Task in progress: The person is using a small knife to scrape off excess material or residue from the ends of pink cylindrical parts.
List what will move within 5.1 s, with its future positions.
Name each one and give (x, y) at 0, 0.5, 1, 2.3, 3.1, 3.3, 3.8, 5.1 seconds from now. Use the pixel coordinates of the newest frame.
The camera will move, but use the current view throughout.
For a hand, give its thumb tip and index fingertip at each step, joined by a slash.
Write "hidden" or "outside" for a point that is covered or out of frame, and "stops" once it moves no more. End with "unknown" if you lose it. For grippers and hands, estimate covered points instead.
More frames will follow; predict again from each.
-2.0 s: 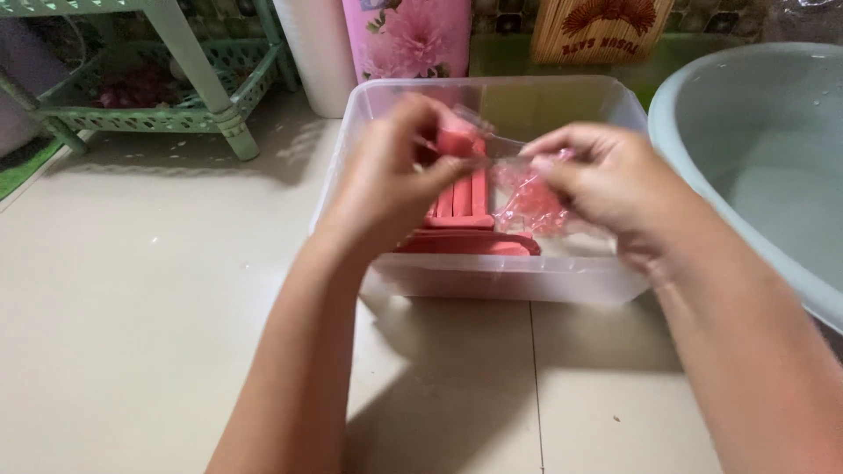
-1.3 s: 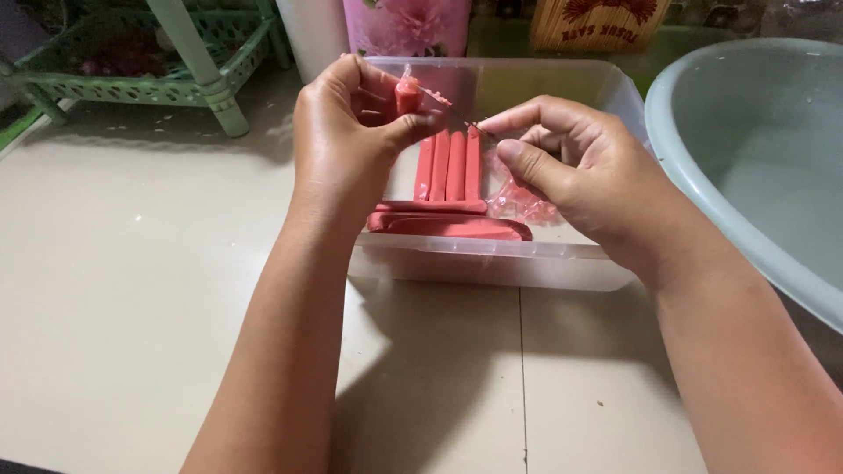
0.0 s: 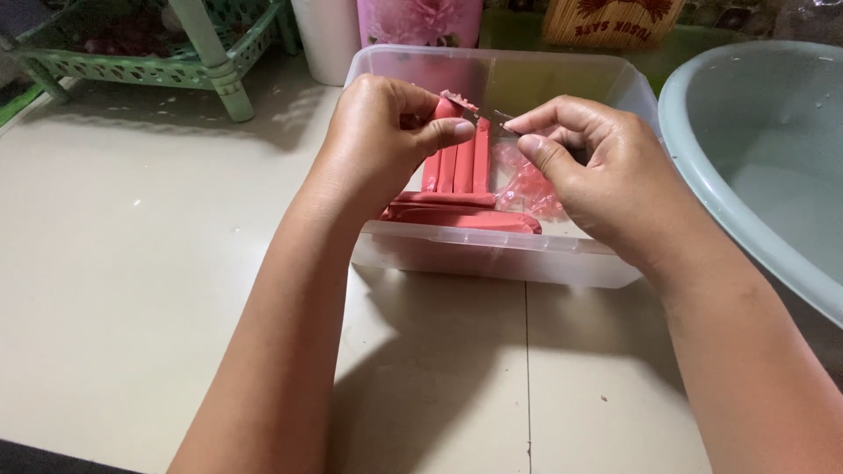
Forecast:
small knife with green handle: (503, 126) (517, 121) (530, 120) (570, 135) (546, 135) (543, 146) (547, 135) (519, 109)
pink sausage stick: (445, 111) (517, 167) (436, 86) (477, 96) (504, 126) (493, 133) (492, 122) (467, 121)
left hand: (471, 126)/(443, 154) (531, 193)/(503, 197) (455, 89)/(456, 98) (496, 107)/(498, 86) (519, 132)/(478, 157) (526, 164)/(492, 136) (510, 130)/(497, 126) (470, 62)/(462, 64)
right hand: (526, 141)/(506, 148) (521, 122)/(506, 120) (544, 124)/(519, 116) (560, 91)/(537, 93) (542, 110)/(524, 126) (534, 118)/(518, 132) (538, 116)/(521, 127) (521, 101)/(511, 102)

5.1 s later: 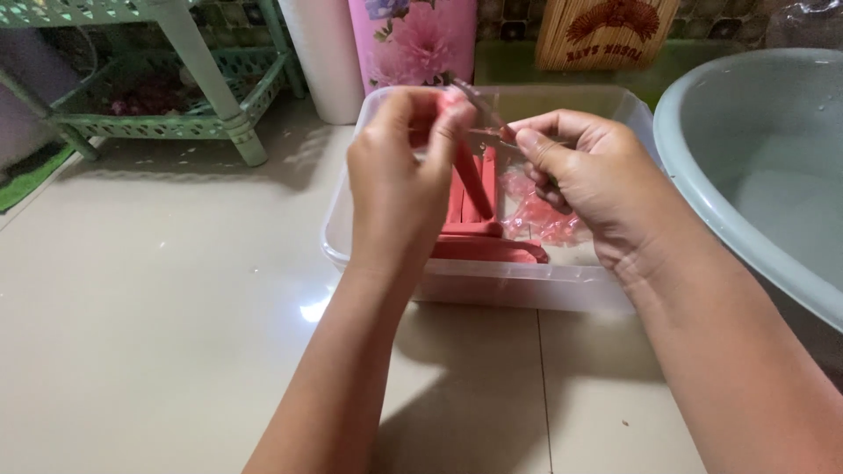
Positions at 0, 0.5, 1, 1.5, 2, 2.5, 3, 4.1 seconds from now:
small knife with green handle: (516, 142) (550, 148) (605, 144) (556, 167) (550, 177) (532, 153) (506, 170) (511, 172)
pink sausage stick: (466, 161) (417, 149) (389, 155) (405, 164) (413, 138) (411, 125) stops
clear plastic casing strip: (487, 134) (488, 142) (525, 151) (520, 151) (519, 152) stops
left hand: (464, 108)/(457, 109) (373, 79)/(376, 98) (319, 79)/(335, 90) (404, 93)/(391, 109) (426, 107)/(410, 114) (411, 117)/(416, 107) (403, 116)/(407, 105) (407, 118)/(412, 110)
right hand: (517, 135)/(507, 137) (547, 133)/(536, 142) (600, 117)/(592, 117) (550, 144)/(535, 138) (543, 165)/(533, 162) (532, 160)/(524, 152) (519, 194)/(509, 189) (514, 199)/(507, 199)

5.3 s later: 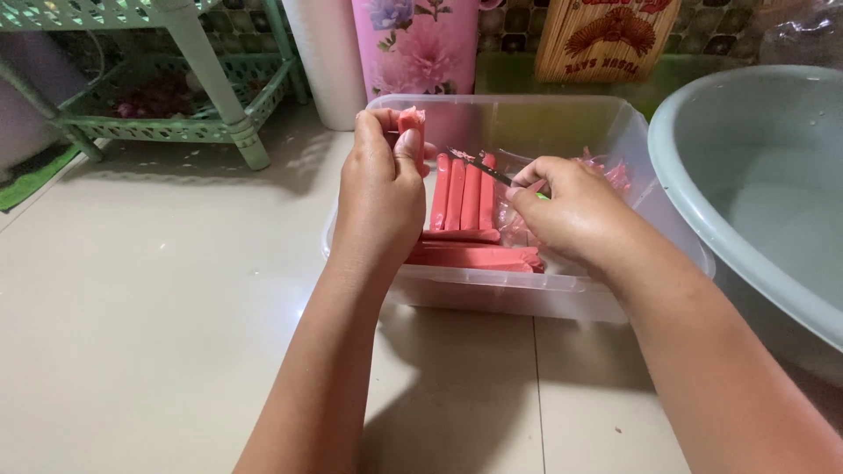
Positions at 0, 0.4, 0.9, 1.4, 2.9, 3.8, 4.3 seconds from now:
small knife with green handle: (508, 182) (500, 166) (486, 142) (484, 145) (485, 151) (481, 151) (487, 142)
pink sausage stick: (412, 134) (417, 169) (390, 117) (396, 116) (396, 128) (400, 128) (392, 114)
left hand: (408, 126)/(415, 121) (396, 124)/(394, 118) (395, 106)/(391, 112) (398, 116)/(403, 112) (406, 123)/(412, 129) (406, 125)/(414, 128) (387, 109)/(400, 102)
right hand: (520, 201)/(514, 195) (510, 179)/(498, 164) (496, 153)/(471, 136) (492, 153)/(468, 136) (487, 156)/(467, 144) (488, 157)/(466, 143) (495, 151)/(469, 132)

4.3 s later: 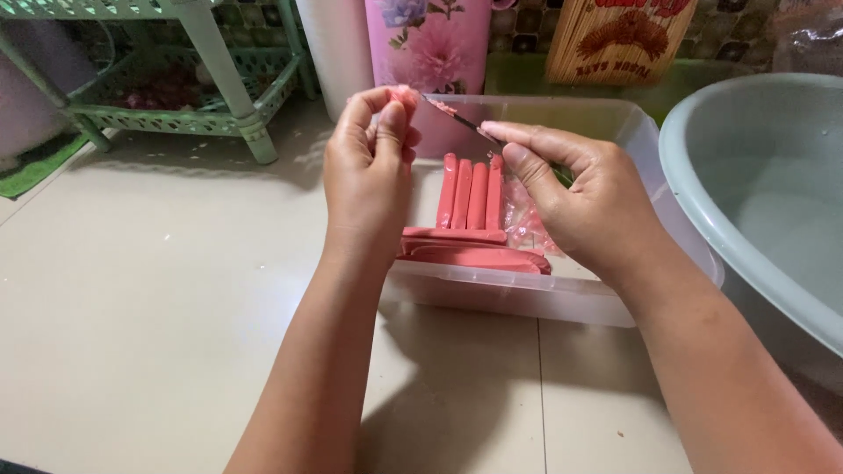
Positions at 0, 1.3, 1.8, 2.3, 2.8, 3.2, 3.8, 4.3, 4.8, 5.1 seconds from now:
small knife with green handle: (498, 142) (506, 138) (503, 126) (498, 142) (508, 119) (506, 123) (488, 142) (490, 158) (449, 173) (456, 175)
pink sausage stick: (403, 111) (413, 125) (424, 125) (402, 115) (455, 134) (432, 116) (445, 114) (444, 128) (420, 173) (432, 167)
left hand: (398, 106)/(411, 99) (438, 111)/(446, 107) (415, 106)/(431, 107) (422, 106)/(417, 93) (487, 129)/(476, 108) (434, 112)/(437, 105) (448, 117)/(445, 111) (465, 129)/(442, 119) (432, 193)/(412, 176) (437, 175)/(420, 175)
right hand: (506, 152)/(481, 132) (515, 149)/(492, 125) (518, 140)/(493, 117) (509, 150)/(486, 132) (520, 133)/(503, 104) (517, 128)/(493, 108) (482, 114)/(475, 136) (480, 131)/(453, 130) (449, 170)/(434, 166) (459, 176)/(444, 170)

